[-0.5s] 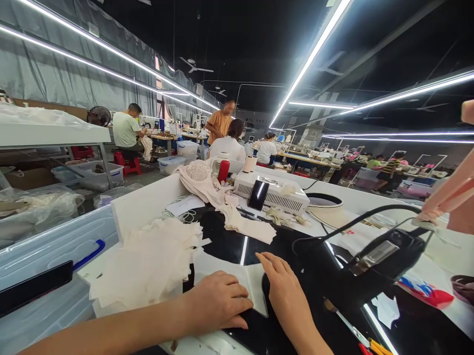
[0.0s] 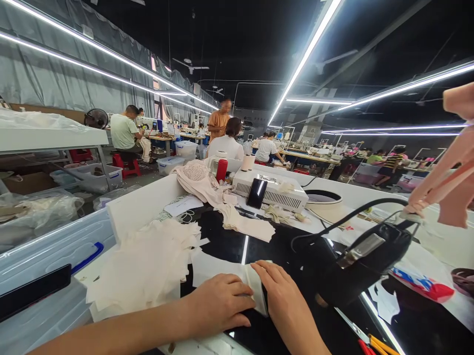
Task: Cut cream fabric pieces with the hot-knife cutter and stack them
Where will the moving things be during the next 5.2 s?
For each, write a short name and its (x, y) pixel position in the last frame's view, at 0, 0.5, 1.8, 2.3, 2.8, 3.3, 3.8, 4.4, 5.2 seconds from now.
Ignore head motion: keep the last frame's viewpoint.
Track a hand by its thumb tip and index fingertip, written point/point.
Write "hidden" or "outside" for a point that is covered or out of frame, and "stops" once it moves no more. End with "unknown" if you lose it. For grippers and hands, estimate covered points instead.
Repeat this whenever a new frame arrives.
cream fabric piece: (233, 273) (241, 283) (241, 289) (240, 283) (240, 281) (236, 278) (236, 283) stops
black hot-knife cutter: (368, 261) (368, 261) (362, 304) (360, 303) (355, 301) (358, 303) (356, 301) (357, 302) (359, 298)
left hand: (253, 329)/(255, 308) (254, 342)/(255, 326) (261, 334)/(253, 348) (260, 335)/(262, 349) (267, 334)/(265, 347) (264, 329)/(267, 335) (259, 329)/(268, 344) (259, 339)/(269, 347) (258, 340)/(270, 346)
right hand: (273, 282)/(251, 265) (339, 262)/(447, 249) (311, 296)/(345, 292) (309, 293)/(344, 295) (305, 294)/(340, 294) (305, 293)/(341, 293) (307, 293)/(343, 296) (305, 293)/(343, 293) (309, 289)/(347, 287)

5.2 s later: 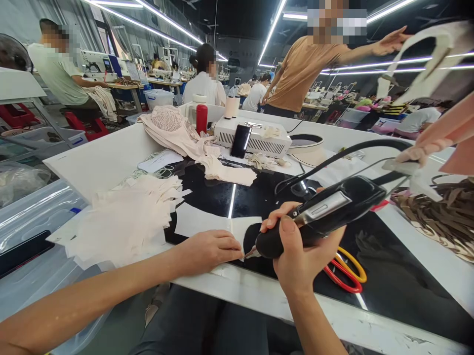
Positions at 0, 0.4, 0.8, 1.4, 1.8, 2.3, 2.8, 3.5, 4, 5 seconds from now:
cream fabric piece: (215, 225) (215, 224) (215, 224) (215, 224) (216, 222) (209, 232) (197, 226) stops
black hot-knife cutter: (321, 214) (315, 213) (316, 213) (314, 213) (310, 211) (350, 200) (336, 196) (331, 195) (336, 198) (341, 202)
left hand: (235, 257)/(245, 258) (235, 256)/(245, 258) (231, 253)/(245, 258) (230, 253)/(245, 257) (230, 252)/(244, 257) (219, 263)/(234, 268) (247, 247)/(258, 243) (248, 245)/(255, 244) (247, 245)/(256, 244) (240, 247)/(247, 246)
right hand: (278, 215)/(312, 207) (275, 213)/(306, 212) (274, 214)/(306, 213) (273, 213)/(304, 211) (270, 212)/(300, 213) (310, 192)/(338, 194) (301, 190)/(328, 192) (294, 193)/(322, 193) (297, 197)/(322, 198) (299, 199)/(328, 198)

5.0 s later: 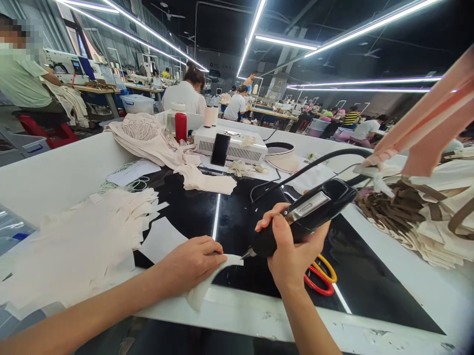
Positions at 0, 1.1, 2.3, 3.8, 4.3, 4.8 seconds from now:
cream fabric piece: (174, 244) (174, 244) (174, 243) (192, 236) stops
black hot-knife cutter: (307, 213) (296, 211) (302, 218) (313, 231) (315, 234) (314, 237)
left hand: (220, 263)/(228, 261) (221, 264)/(230, 261) (220, 264)/(228, 262) (211, 258)/(223, 257) (210, 259)/(218, 264) (208, 260)/(213, 272)
right hand: (271, 212)/(296, 209) (265, 209)/(288, 206) (269, 216)/(294, 213) (268, 228)/(306, 228) (267, 233)/(305, 236) (267, 234)/(305, 241)

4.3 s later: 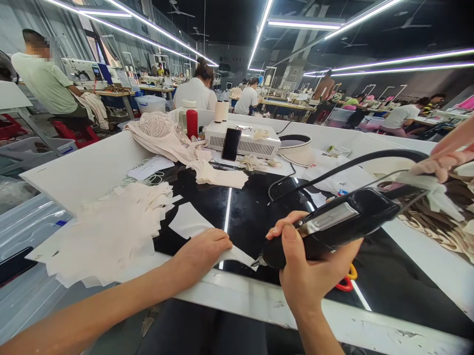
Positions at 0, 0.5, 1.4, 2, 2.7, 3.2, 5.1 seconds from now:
black hot-knife cutter: (331, 223) (330, 226) (330, 231) (304, 209) (293, 199) (285, 198) (291, 206)
left hand: (222, 249)/(230, 254) (220, 250)/(226, 261) (232, 294)/(242, 263) (233, 297)/(243, 265) (233, 300)/(243, 266) (233, 295)/(242, 268) unknown
right hand: (279, 221)/(320, 225) (279, 222)/(320, 229) (279, 227)/(318, 232) (266, 208)/(294, 208) (261, 199)/(288, 195) (254, 199)/(280, 194) (259, 204)/(285, 197)

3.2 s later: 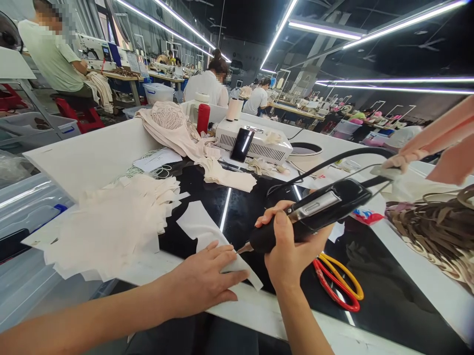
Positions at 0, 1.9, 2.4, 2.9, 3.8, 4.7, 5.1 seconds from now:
cream fabric piece: (212, 234) hidden hidden (230, 263) (230, 279) (219, 275) (216, 275)
black hot-knife cutter: (312, 211) (318, 221) (329, 232) (346, 240) (371, 249) (379, 260) (377, 260)
right hand: (275, 208)/(304, 206) (284, 215)/(311, 210) (294, 228)/(323, 221) (306, 233)/(338, 230) (313, 237)/(360, 219) (312, 244)/(364, 230) (310, 245)/(364, 230)

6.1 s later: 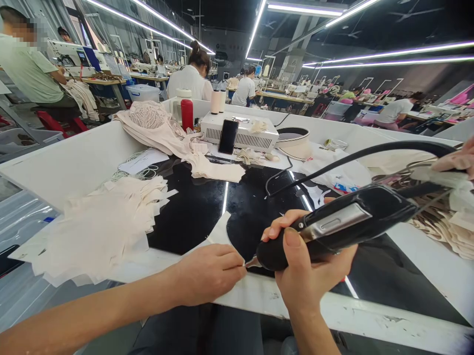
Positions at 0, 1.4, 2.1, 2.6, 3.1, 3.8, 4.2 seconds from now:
cream fabric piece: (216, 239) (216, 236) (217, 237) (218, 236) (224, 256) stops
black hot-knife cutter: (336, 226) (333, 225) (314, 209) (298, 199) (302, 203) (296, 196) (290, 191)
left hand: (239, 275)/(243, 277) (228, 277)/(237, 262) (230, 283)/(239, 263) (232, 284)/(239, 262) (221, 271)/(226, 252) stops
right hand: (283, 223)/(324, 208) (279, 222)/(327, 203) (267, 207)/(307, 192) (258, 200)/(290, 190) (259, 203)/(296, 186) (255, 197)/(293, 185) (250, 193)/(287, 181)

